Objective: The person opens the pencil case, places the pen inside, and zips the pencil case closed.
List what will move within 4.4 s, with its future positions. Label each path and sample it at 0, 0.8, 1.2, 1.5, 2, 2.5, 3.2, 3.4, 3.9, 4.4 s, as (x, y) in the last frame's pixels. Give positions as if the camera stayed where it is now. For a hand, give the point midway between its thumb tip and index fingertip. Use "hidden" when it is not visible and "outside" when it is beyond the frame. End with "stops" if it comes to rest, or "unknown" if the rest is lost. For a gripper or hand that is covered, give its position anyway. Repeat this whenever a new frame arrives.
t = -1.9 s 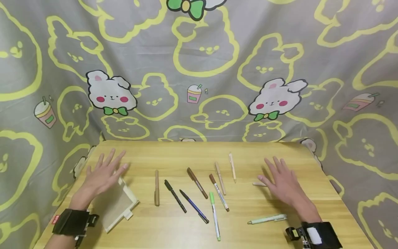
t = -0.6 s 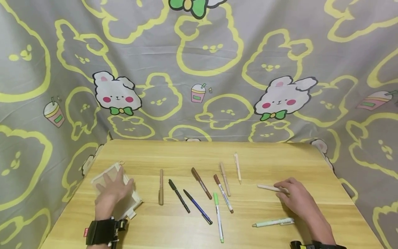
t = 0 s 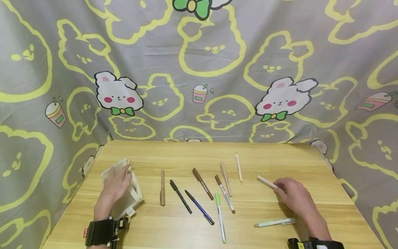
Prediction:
translucent mesh pencil case: (123, 190) (133, 183) (133, 182) (136, 181) (136, 181) (134, 182) (140, 181) (141, 180) (142, 180) (144, 178)
white pen: (270, 184) (248, 168) (233, 169) (225, 170) (194, 169) (164, 167) (153, 169) hidden hidden hidden
left hand: (132, 169) (141, 160) (137, 158) (141, 158) (142, 159) (144, 159) stops
right hand: (279, 189) (255, 172) (239, 173) (231, 175) (199, 171) (170, 168) (158, 169) (164, 167) (204, 170) (249, 188)

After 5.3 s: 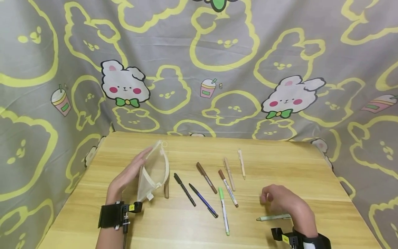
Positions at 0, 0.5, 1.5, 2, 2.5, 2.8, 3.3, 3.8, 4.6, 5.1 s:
mint green pen: (275, 217) (275, 217) (261, 210) (262, 195) (254, 185) (245, 176) (220, 178) (186, 170) (161, 169) hidden
right hand: (275, 207) (273, 216) (275, 213) (272, 200) (261, 183) (255, 171) (229, 169) (192, 163) (167, 163) (177, 160)

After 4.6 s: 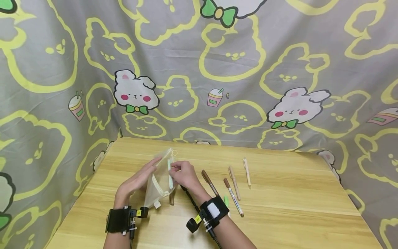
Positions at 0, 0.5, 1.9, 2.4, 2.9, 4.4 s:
mint green pen: (170, 174) hidden (156, 174) stops
cream click pen: (248, 173) (248, 173) (248, 173) (247, 169) (246, 168) (207, 168)
right hand: (173, 169) (184, 166) (251, 163) (252, 170) (251, 169) (212, 171)

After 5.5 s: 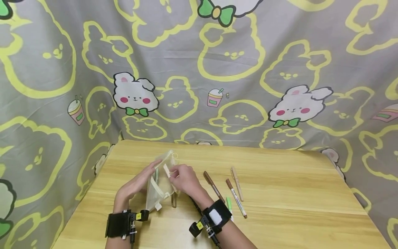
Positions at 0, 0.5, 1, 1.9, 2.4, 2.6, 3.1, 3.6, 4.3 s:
cream click pen: (169, 174) (158, 177) stops
tan capped pen: (174, 196) (174, 196) (174, 196) (173, 190) (174, 190) (176, 189) (189, 184) (188, 178) (178, 175)
left hand: (162, 164) (156, 163) stops
right hand: (174, 174) (179, 168) (182, 183) (181, 198) (182, 201) (186, 203) (199, 195) (196, 188) (185, 181)

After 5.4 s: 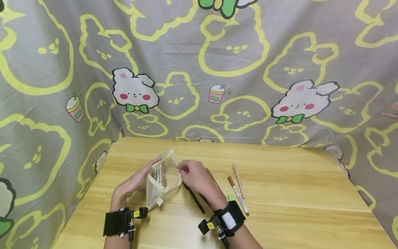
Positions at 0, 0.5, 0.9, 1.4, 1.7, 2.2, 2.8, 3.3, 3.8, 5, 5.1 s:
slim beige pen: (239, 182) (239, 182) (239, 182) (239, 182) (239, 182) (240, 175) (241, 175) (246, 171) (240, 170) (231, 171) (229, 171)
right hand: (182, 171) (218, 162) (238, 160) (245, 166) (245, 171) (244, 174) (247, 175) (251, 171) (244, 170) (235, 172) (234, 172)

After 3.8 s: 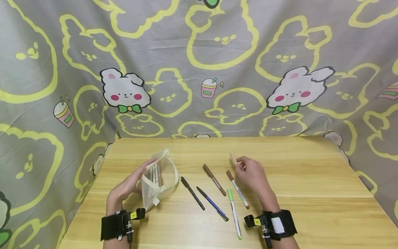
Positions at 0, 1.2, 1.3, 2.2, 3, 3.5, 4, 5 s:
slim beige pen: (236, 165) (227, 166) (225, 167) (189, 170) (164, 175) stops
right hand: (241, 164) (232, 167) (231, 167) (193, 170) (170, 168) (199, 163) (224, 160) (240, 178)

